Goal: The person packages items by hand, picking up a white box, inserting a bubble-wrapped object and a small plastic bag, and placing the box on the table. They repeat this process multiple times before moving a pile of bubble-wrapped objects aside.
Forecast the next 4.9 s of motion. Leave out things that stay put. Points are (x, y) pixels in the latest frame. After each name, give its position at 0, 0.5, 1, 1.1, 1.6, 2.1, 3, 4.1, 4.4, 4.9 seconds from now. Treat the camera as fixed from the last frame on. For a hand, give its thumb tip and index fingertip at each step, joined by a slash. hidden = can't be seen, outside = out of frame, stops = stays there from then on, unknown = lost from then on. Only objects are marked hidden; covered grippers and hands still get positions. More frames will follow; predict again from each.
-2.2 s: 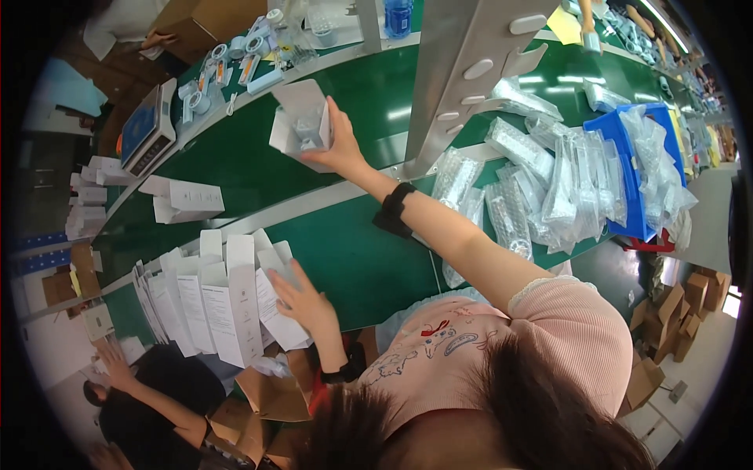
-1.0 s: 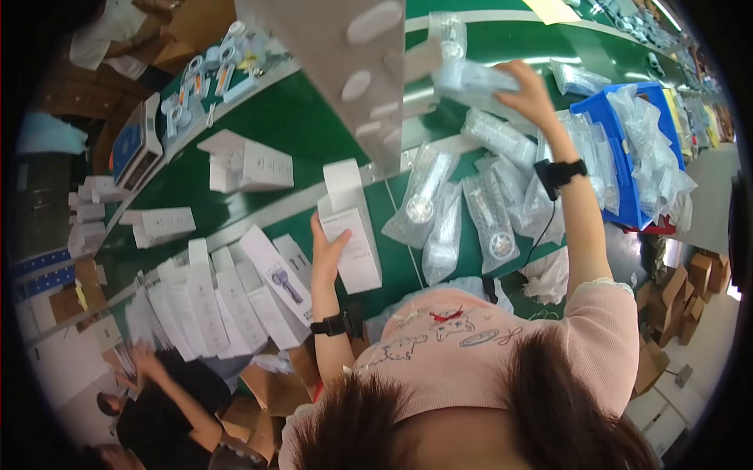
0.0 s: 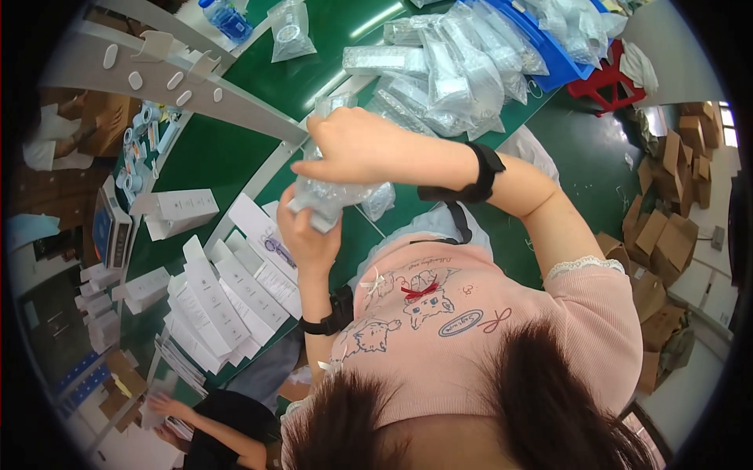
white carton box: (315, 211) (297, 211) (294, 209) (294, 207) (283, 212) (283, 216) (267, 224) (142, 213) stops
white carton box: (261, 233) (261, 233) (261, 233) (261, 233) (261, 233) (261, 233) (261, 233) (243, 217) (226, 213) (202, 273)
bubble-wrapped handheld fan: (333, 182) (283, 212) (289, 210) (292, 208) (292, 204) hidden hidden (161, 184) (161, 184) hidden
bubble-wrapped handheld fan: (289, 29) (289, 29) (289, 29) (289, 29) (289, 29) (289, 29) (289, 29) (289, 29) (206, 122) (213, 170)
small plastic accessory bag: hidden hidden hidden hidden (346, 162) (303, 195) hidden hidden hidden hidden
left hand: (338, 211)/(299, 203) (319, 223)/(264, 236) (322, 221)/(274, 228) (319, 220)/(273, 223) (288, 216)/(282, 219) (294, 213)/(288, 214) (290, 213)/(286, 214) (314, 188)/(288, 179) (301, 184)/(266, 176) (283, 233)/(245, 229)
right hand: (302, 166)/(325, 125) (445, 116)/(443, 95) (499, 92)/(509, 93) (503, 97)/(511, 96) (390, 144)/(376, 140) (332, 188)/(327, 193) (319, 226)/(290, 228) (197, 187)/(172, 153) (206, 115)/(212, 77) (176, 178)/(175, 111)

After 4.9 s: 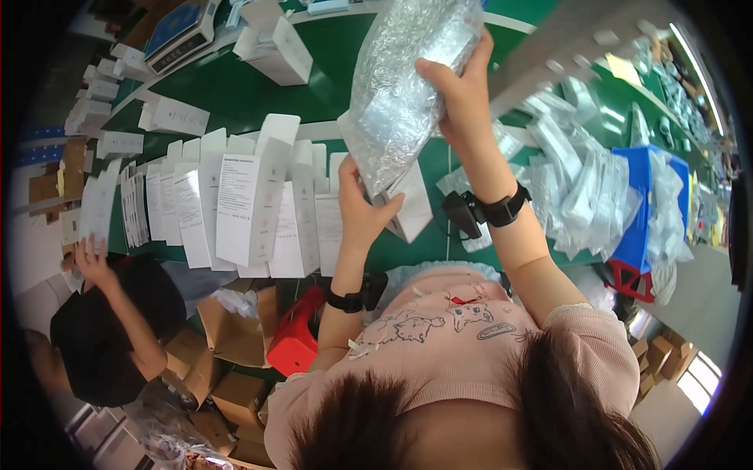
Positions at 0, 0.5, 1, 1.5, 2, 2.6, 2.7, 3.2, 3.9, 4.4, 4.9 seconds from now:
white carton box: (402, 200) (407, 160) (388, 176) (383, 179) (414, 151) (432, 152) (432, 152) (441, 150) stops
bubble-wrapped handheld fan: (406, 88) (396, 165) (375, 182) (367, 184) (387, 152) (397, 144) (397, 144) (401, 136) (404, 147) (420, 145) (423, 146)
bubble-wrapped handheld fan: (555, 105) (555, 105) (509, 85) (529, 195) (529, 195) (529, 195) (529, 195) hidden hidden hidden hidden
bubble-wrapped handheld fan: (579, 96) (579, 96) (579, 96) (545, 70) (568, 167) (580, 200) (580, 200) (580, 200) hidden hidden hidden
small plastic accessory bag: hidden hidden hidden hidden hidden hidden hidden hidden hidden (476, 191) (438, 159)
left hand: (400, 198)/(365, 160) (416, 206)/(372, 190) (405, 209)/(373, 198) (398, 210)/(367, 199) (418, 184)/(385, 168) (427, 180)/(401, 150) (427, 180)/(402, 150) (433, 174)/(413, 141) (434, 176)/(414, 146) (421, 160)/(411, 160) (421, 152)/(414, 153)
right hand: (424, 69)/(472, 22) (450, 198)/(452, 175) (498, 92)/(499, 57) (529, 89)/(552, 69) (557, 191)/(568, 165) (580, 237)/(573, 229) (579, 234)/(572, 227) (560, 217)/(566, 217) (576, 223)/(576, 221) (513, 197)/(510, 188) (449, 181)/(445, 168)

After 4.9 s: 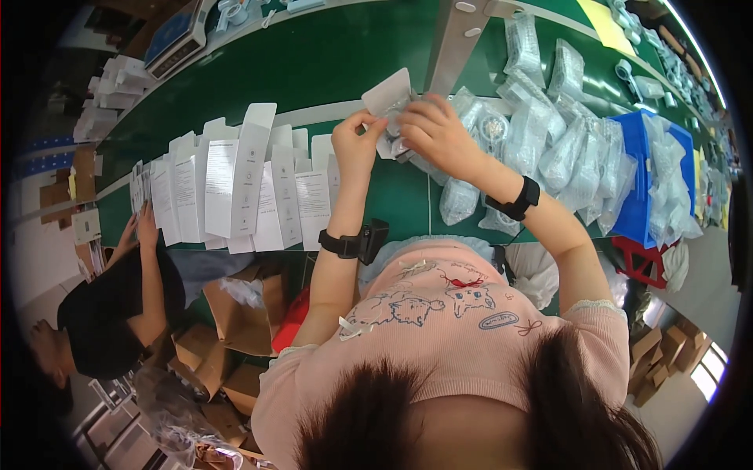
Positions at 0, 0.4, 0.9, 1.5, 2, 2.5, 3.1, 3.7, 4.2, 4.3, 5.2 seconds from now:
white carton box: (394, 115) (395, 116) (362, 68) (206, 83) stops
white carton box: (314, 200) (314, 200) (334, 175) (365, 164) (372, 155) (424, 197) (426, 155) (436, 152) (426, 154) (424, 153) (410, 147)
bubble-wrapped handheld fan: (395, 121) (397, 121) (357, 72) (300, 46) hidden hidden hidden hidden hidden hidden hidden
bubble-wrapped handheld fan: (521, 47) (521, 47) hidden hidden (499, 66) (506, 117) (465, 144) (489, 149) (476, 150) (469, 148) (439, 133)
bubble-wrapped handheld fan: hidden hidden hidden hidden hidden (568, 156) (568, 156) (549, 171) (581, 141) (576, 149) hidden
left hand: (385, 123)/(380, 125) (383, 127)/(378, 126) (358, 189)/(342, 154) (352, 162)/(314, 138) (371, 162)/(343, 125) (422, 182)/(382, 153) (403, 168)/(365, 141) (416, 172)/(385, 141) (412, 173)/(378, 146) (409, 172)/(374, 146) (408, 172)/(366, 149)
right hand: (412, 147)/(405, 134) (417, 175)/(399, 152) (357, 103)/(377, 53) (470, 79)/(466, 78) (511, 31)/(503, 27) (448, 140)/(485, 117) (579, 183)/(591, 173) (540, 219)/(534, 202) (582, 177)/(584, 160) (584, 179)/(582, 164) (546, 158)/(544, 152)

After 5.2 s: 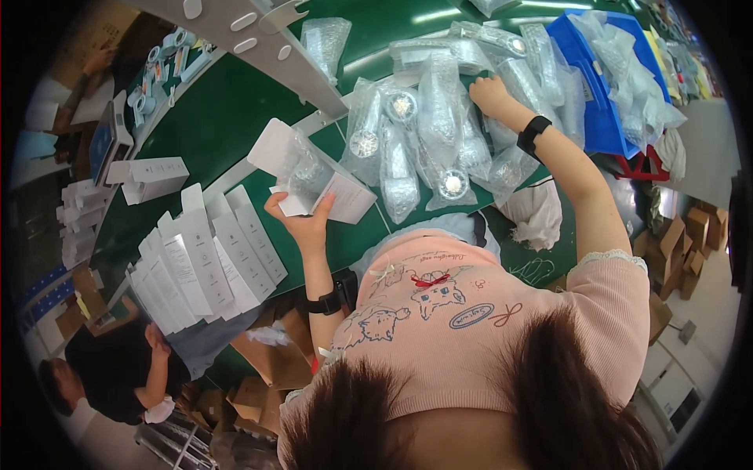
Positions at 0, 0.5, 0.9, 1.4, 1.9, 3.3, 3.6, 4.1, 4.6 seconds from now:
white carton box: (315, 176) (299, 193) (292, 215) (246, 197) (177, 133) (152, 176) stops
bubble-wrapped handheld fan: (306, 170) (312, 186) (291, 180) (266, 174) hidden hidden hidden hidden hidden
bubble-wrapped handheld fan: (325, 47) (325, 47) (325, 47) (325, 47) (325, 47) (339, 209) (347, 208) (337, 165) (350, 130)
bubble-wrapped handheld fan: hidden outside outside outside outside (434, 4) outside (619, 104) (597, 105)
bubble-wrapped handheld fan: hidden hidden hidden hidden hidden hidden (452, 113) (452, 113) (469, 87)
small plastic accessory bag: hidden (452, 98) (301, 213) hidden hidden hidden hidden hidden hidden
left hand: (331, 195)/(284, 192) (334, 208)/(289, 207) (302, 203)/(290, 201) (238, 183)/(227, 186) (166, 138)/(152, 145) (322, 207)/(322, 191) (321, 204)/(329, 183) (337, 145)/(341, 135) (476, 89)/(446, 74)
right hand: (484, 104)/(480, 99) (462, 99)/(456, 86) (331, 217)/(317, 216) (347, 192)/(329, 182) (464, 96)/(460, 82) (425, 11)/(441, 3) outside (638, 91)/(615, 78) (591, 95)/(573, 87)

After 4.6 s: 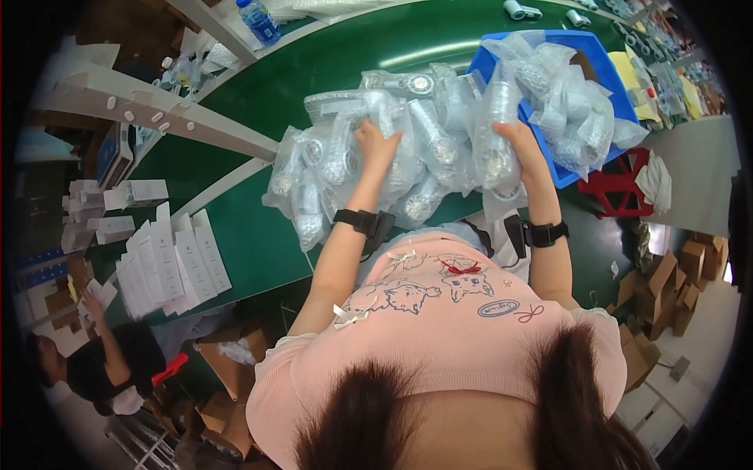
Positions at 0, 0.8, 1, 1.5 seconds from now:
bubble-wrapped handheld fan: (500, 132) (490, 95) (485, 102) (489, 115)
bubble-wrapped handheld fan: (382, 129) (345, 146) (328, 149) (316, 186)
left hand: (397, 131)/(371, 118) (354, 158)/(328, 138) (333, 152)/(319, 142) (372, 150)/(354, 137)
right hand: (500, 123)/(490, 118) (476, 117)/(497, 93) (474, 120)/(491, 82) (416, 144)/(413, 120)

